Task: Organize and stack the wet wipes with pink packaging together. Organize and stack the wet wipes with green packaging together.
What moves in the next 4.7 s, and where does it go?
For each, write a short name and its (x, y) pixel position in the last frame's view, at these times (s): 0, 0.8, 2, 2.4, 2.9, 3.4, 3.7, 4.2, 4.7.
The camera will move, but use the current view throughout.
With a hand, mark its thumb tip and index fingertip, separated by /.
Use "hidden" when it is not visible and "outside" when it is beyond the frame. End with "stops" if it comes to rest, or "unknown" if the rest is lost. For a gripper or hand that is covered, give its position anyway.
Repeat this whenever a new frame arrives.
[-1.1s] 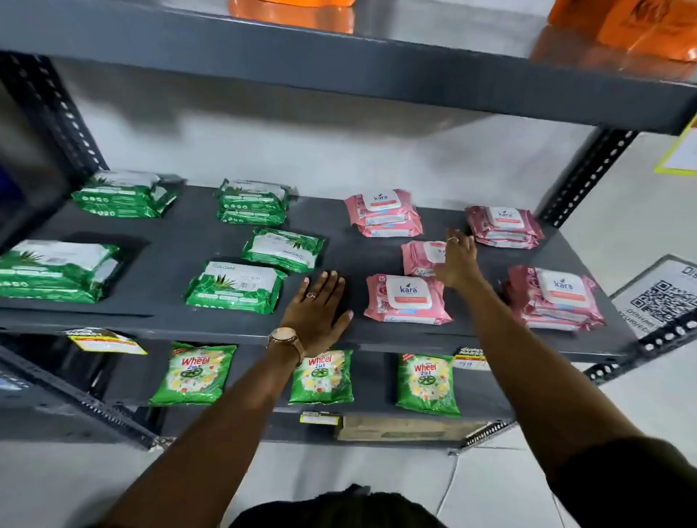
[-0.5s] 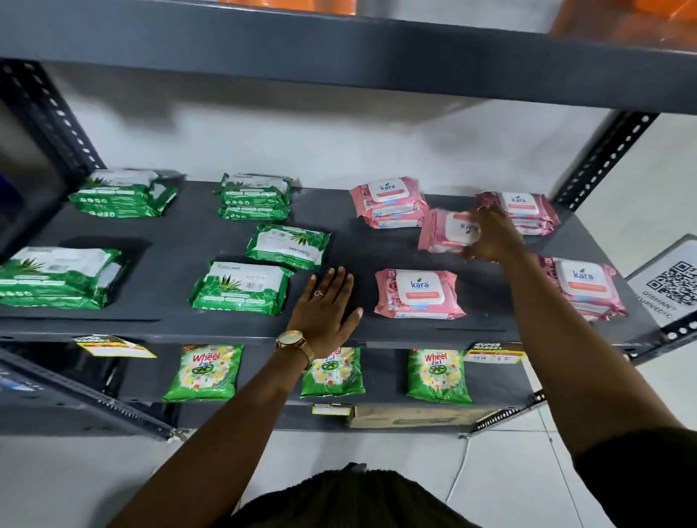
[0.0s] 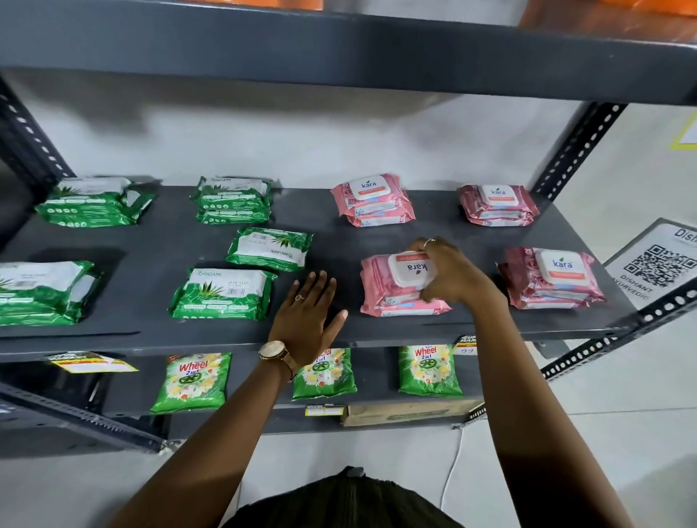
green wet wipes pack: (269, 249) (269, 249) (269, 249) (269, 249) (262, 249) (265, 247) (219, 251) (202, 286) (213, 281)
left hand: (342, 312)/(330, 280) (342, 310)/(330, 278) (343, 311)/(332, 279) (340, 315)/(331, 281) (145, 317)/(153, 292) (151, 314)/(157, 281) (157, 309)/(156, 276) stops
right hand: (426, 301)/(411, 255) (390, 270)/(435, 259) (401, 296)/(412, 251) (391, 287)/(407, 238) (272, 267)/(283, 245) (263, 269)/(281, 232) (216, 278)/(229, 221) (196, 294)/(211, 237) (183, 290)/(232, 255)

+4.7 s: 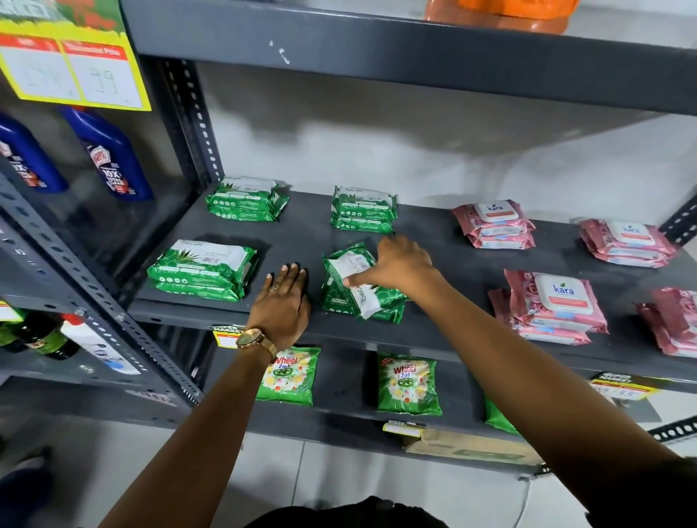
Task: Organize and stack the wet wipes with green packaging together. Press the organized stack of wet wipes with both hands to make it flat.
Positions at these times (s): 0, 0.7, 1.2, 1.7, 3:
left hand: (304, 294)/(301, 267) (305, 295)/(302, 268) (305, 294)/(302, 266) (304, 293)/(302, 265) (399, 281)/(385, 255)
right hand: (344, 284)/(379, 259) (386, 281)/(345, 257) (373, 313)/(369, 245) (352, 301)/(365, 255) (529, 281)/(540, 268)

